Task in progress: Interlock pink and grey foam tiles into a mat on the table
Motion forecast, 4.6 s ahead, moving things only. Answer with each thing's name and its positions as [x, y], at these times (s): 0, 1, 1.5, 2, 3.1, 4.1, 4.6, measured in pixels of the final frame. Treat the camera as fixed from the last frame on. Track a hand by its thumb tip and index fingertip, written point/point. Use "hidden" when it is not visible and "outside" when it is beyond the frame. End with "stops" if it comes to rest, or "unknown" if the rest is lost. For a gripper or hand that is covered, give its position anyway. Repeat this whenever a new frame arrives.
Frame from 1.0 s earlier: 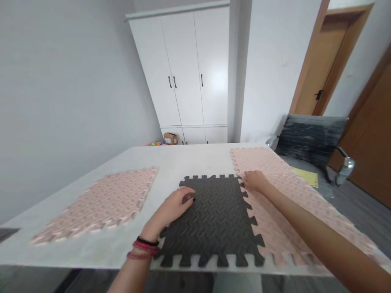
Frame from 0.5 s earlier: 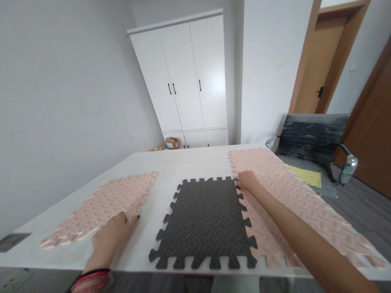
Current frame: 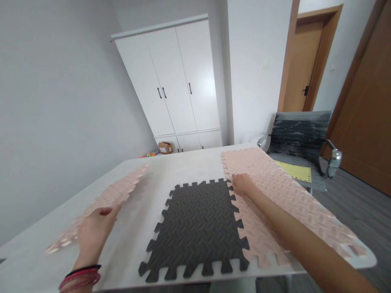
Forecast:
pink foam tile: [142, 195] [201, 167] stops

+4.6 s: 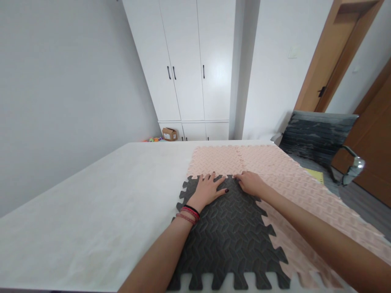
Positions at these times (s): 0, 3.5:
left hand: [226, 189]/[224, 177] [200, 176]/[195, 170]
right hand: [240, 181]/[235, 178] [238, 147]/[236, 145]

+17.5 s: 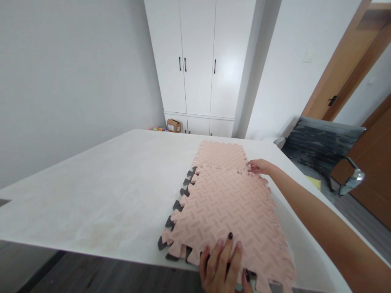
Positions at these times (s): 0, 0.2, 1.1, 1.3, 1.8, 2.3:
pink foam tile: [221, 155] [218, 150] [193, 119] [176, 135] [254, 78] [269, 228]
left hand: [240, 268]/[240, 246] [241, 267]/[240, 246] [241, 264]/[240, 246] [242, 264]/[241, 246] [241, 266]/[242, 247] outside

